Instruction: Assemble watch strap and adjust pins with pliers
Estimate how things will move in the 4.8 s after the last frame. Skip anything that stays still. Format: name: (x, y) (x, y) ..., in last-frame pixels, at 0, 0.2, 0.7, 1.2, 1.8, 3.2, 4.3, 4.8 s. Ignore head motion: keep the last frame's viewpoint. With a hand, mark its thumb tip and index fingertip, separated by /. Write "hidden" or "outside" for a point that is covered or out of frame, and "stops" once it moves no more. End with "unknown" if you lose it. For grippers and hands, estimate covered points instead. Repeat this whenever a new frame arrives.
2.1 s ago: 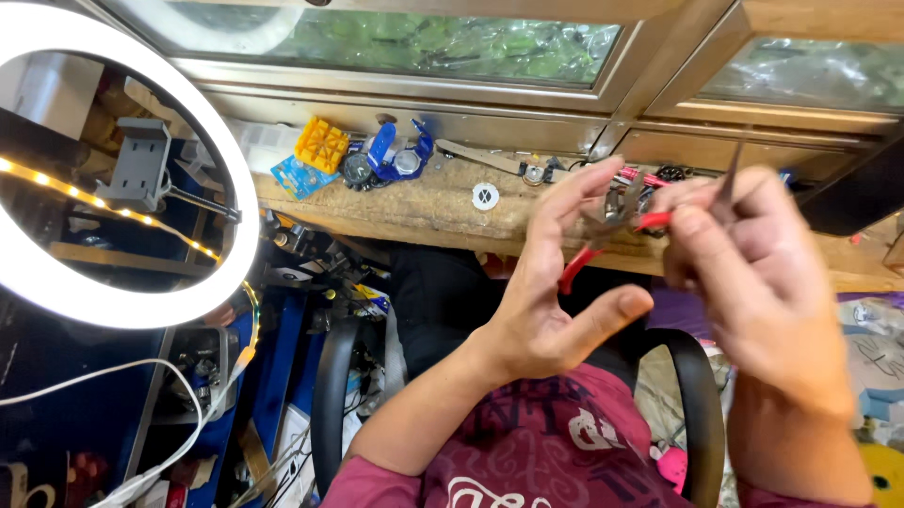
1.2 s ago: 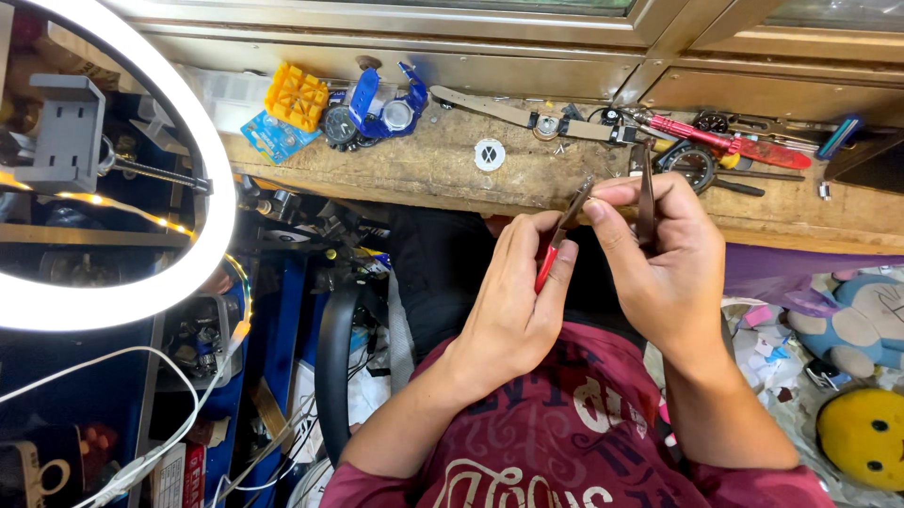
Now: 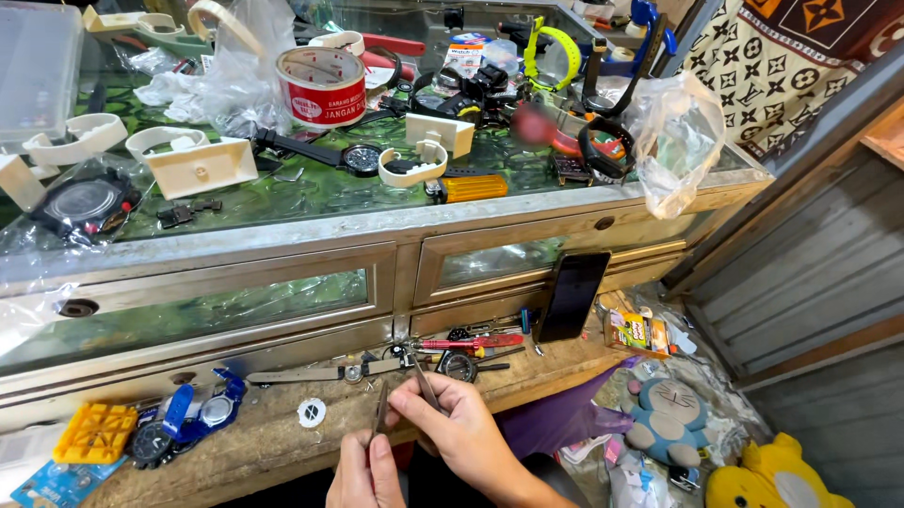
metal tweezers: (425, 387) (423, 384) (415, 384) (406, 394) stops
left hand: (376, 440)/(383, 447) (375, 439)/(382, 450) (370, 443)/(378, 457) (363, 446)/(375, 465) (354, 451)/(371, 463) (359, 444)/(372, 466) stops
right hand: (393, 395)/(396, 416) (391, 395)/(391, 412) (380, 411)/(379, 406) (378, 409)/(379, 416) (370, 418)/(376, 407) (370, 416)/(373, 400) (381, 405)/(380, 406) (378, 408)/(377, 403)

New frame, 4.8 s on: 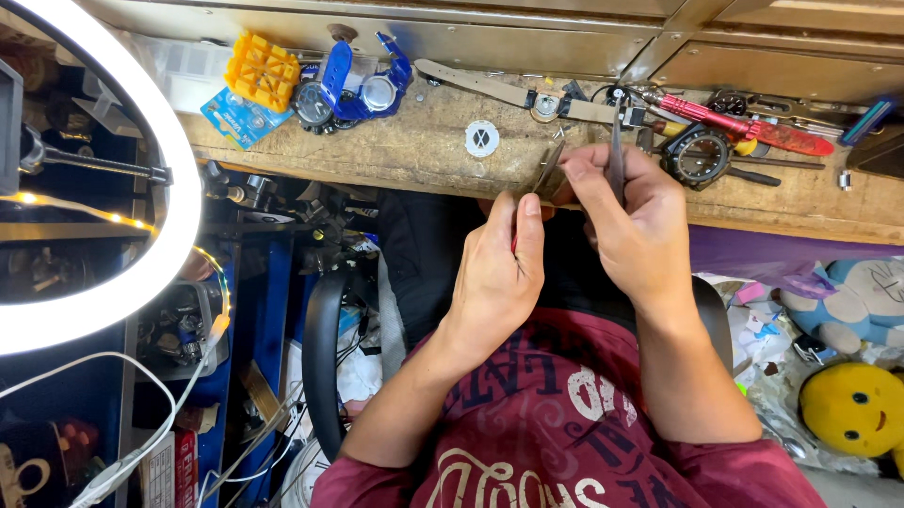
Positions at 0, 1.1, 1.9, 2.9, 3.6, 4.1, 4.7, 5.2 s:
red-handled needle-nose pliers: (535, 189) (521, 184) (529, 183) (415, 189) (428, 192) (442, 190) (505, 195) (532, 196)
metal tweezers: (616, 158) (615, 154) (604, 155) (626, 80) (595, 113) (582, 119) (595, 134) (627, 138)
gold watch with beige strap: (545, 104) (545, 104) (545, 104) (545, 104) (527, 80) stops
left hand: (532, 203)/(533, 234) (518, 194)/(525, 223) (522, 203)/(531, 227) (424, 202)/(414, 195) (436, 208)/(435, 217) (440, 210)/(449, 221) (488, 215)/(526, 228) (527, 222)/(540, 234)
right hand: (571, 165)/(570, 157) (576, 168)/(577, 157) (563, 167)/(562, 164) (590, 113)/(602, 90) (586, 119)/(582, 114) (570, 122)/(580, 114) (562, 151)/(563, 157) (562, 164)/(575, 162)

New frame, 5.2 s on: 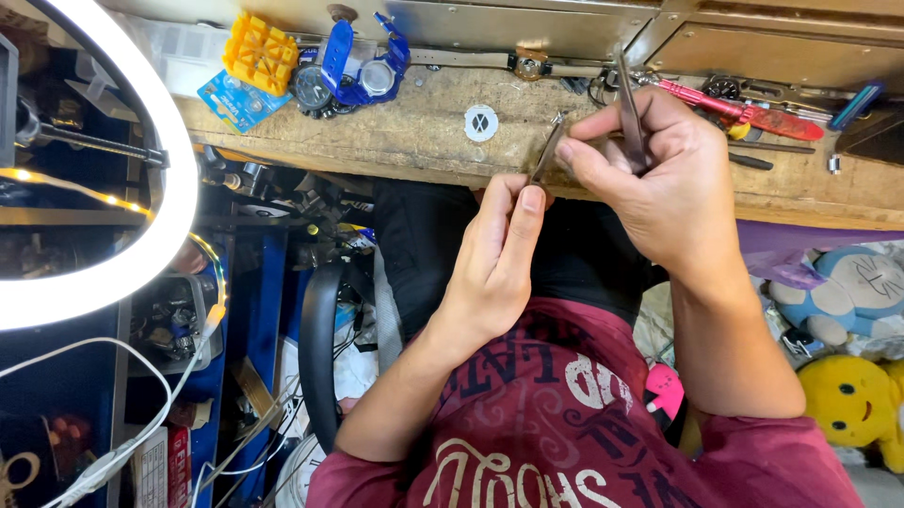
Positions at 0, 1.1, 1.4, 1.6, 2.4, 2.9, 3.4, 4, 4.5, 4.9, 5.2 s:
metal tweezers: (630, 116) outside outside (736, 183) (647, 144) (636, 139) (637, 143) (630, 143) (626, 124) (631, 124) (621, 157)
left hand: (533, 197)/(544, 212) (538, 179)/(532, 212) (530, 178)/(529, 214) (527, 183)/(543, 218) (536, 186)/(544, 214) (543, 191)/(544, 211) (541, 179)/(546, 199) (544, 181)/(546, 202) (533, 186)/(540, 202) (552, 195)/(544, 200) (543, 196)/(549, 217)
right hand: (566, 143)/(579, 141) outside (881, 131)/outside (694, 156)/(693, 131) (590, 148)/(574, 157) (574, 153)/(573, 158) (585, 143)/(582, 145) (570, 150)/(577, 145) (586, 144)/(569, 149) (579, 156)/(577, 164) (576, 152)/(586, 143)

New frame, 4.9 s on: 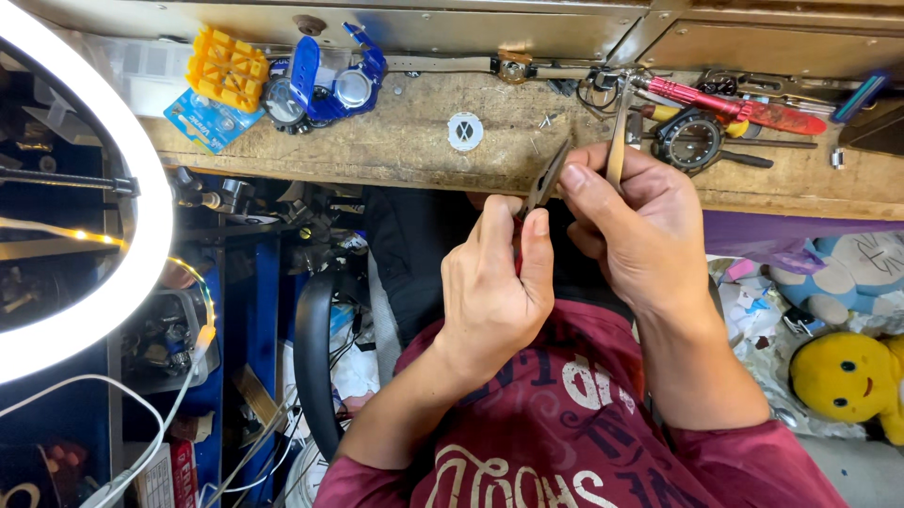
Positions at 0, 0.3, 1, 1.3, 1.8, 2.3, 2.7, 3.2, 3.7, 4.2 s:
red-handled needle-nose pliers: (535, 202) (535, 195) (537, 208) (536, 206) (502, 192) (513, 202) (533, 227) (540, 250) (540, 243) (546, 252)
metal tweezers: (619, 138) (608, 172) (617, 142) (616, 190) (646, 99) (639, 93) (655, 98) stops
left hand: (538, 217)/(530, 219) (528, 219)/(536, 237) (539, 225)/(534, 230) (527, 227)/(536, 243) (502, 217)/(500, 237) (510, 225)/(510, 247) (532, 246)/(524, 249) (539, 266)/(522, 260) (541, 263)/(524, 261) (547, 270)/(532, 264)
right hand: (566, 169)/(564, 177) (563, 165)/(573, 155) (568, 181)/(566, 179) (558, 174)/(575, 166) (675, 114)/(661, 73) (663, 101)/(644, 72) (573, 202)/(565, 205) (586, 228)/(566, 241) (578, 223)/(592, 237) (604, 227)/(590, 249)

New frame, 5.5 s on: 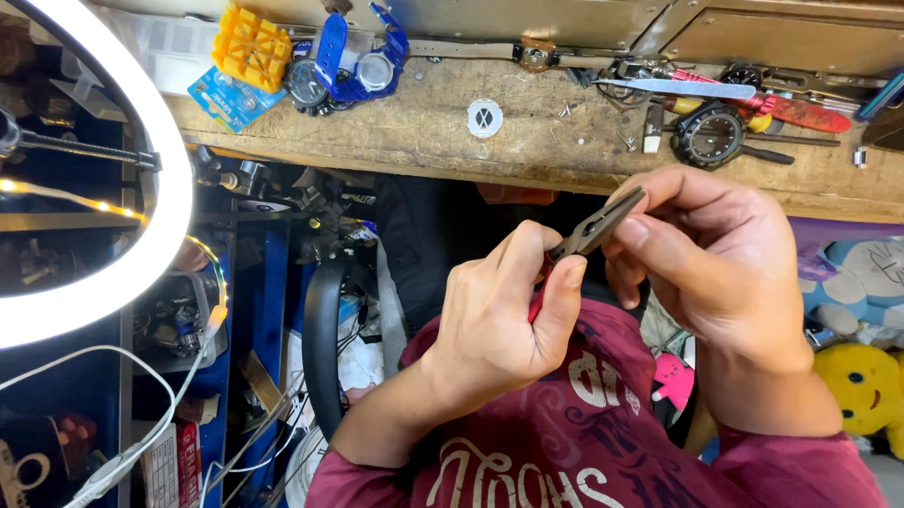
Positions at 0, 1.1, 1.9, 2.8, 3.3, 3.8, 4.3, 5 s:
red-handled needle-nose pliers: (568, 250) (571, 250) (573, 239) (568, 241) (583, 253) (582, 249) (592, 260) (569, 233)
left hand: (572, 266)/(553, 259) (577, 270)/(557, 256) (575, 257)/(561, 250) (565, 257)/(554, 252) (576, 272)/(563, 264) (581, 268)/(567, 254) (589, 282)/(576, 263) (565, 252)/(563, 254)
right hand: (625, 222)/(621, 219) (622, 228)/(594, 221) (624, 215)/(615, 211) (624, 219)/(616, 218) (622, 237)/(643, 226) (644, 240)/(632, 231) (652, 245)/(646, 233) (608, 216)/(607, 220)

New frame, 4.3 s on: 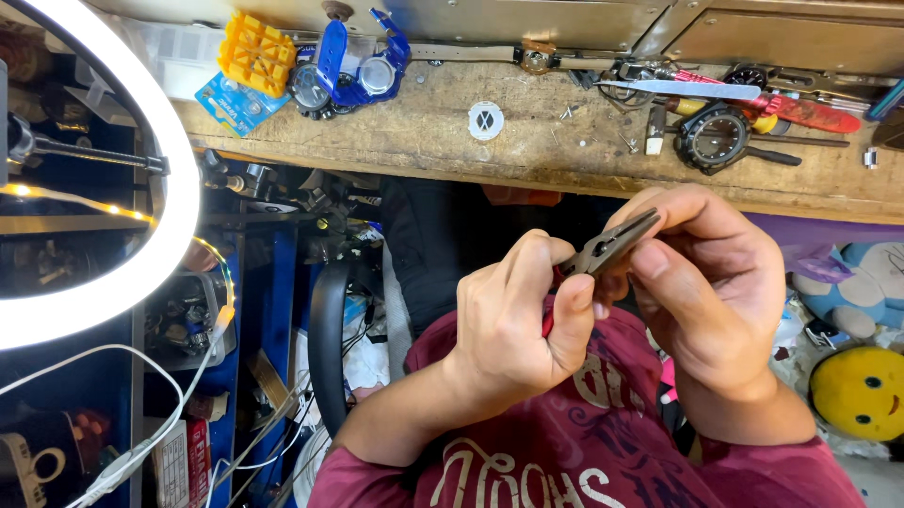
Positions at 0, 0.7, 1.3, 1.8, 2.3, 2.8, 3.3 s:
red-handled needle-nose pliers: (582, 264) (561, 236) (558, 231) (421, 143) (438, 117) (442, 115) (459, 108)
tiny metal watch pin: hidden hidden hidden hidden hidden (622, 184) (579, 280)
left hand: (578, 286)/(569, 266) (557, 256)/(558, 257) (548, 241)/(561, 245) (449, 143)/(407, 138) (466, 117)/(424, 130) (465, 117)/(416, 108) (571, 274)/(589, 270)
right hand: (644, 249)/(639, 237) (602, 220)/(601, 223) (607, 204)/(602, 204) (659, 192)/(681, 196) (641, 197)/(666, 201) (624, 194)/(642, 187) (584, 280)/(631, 255)

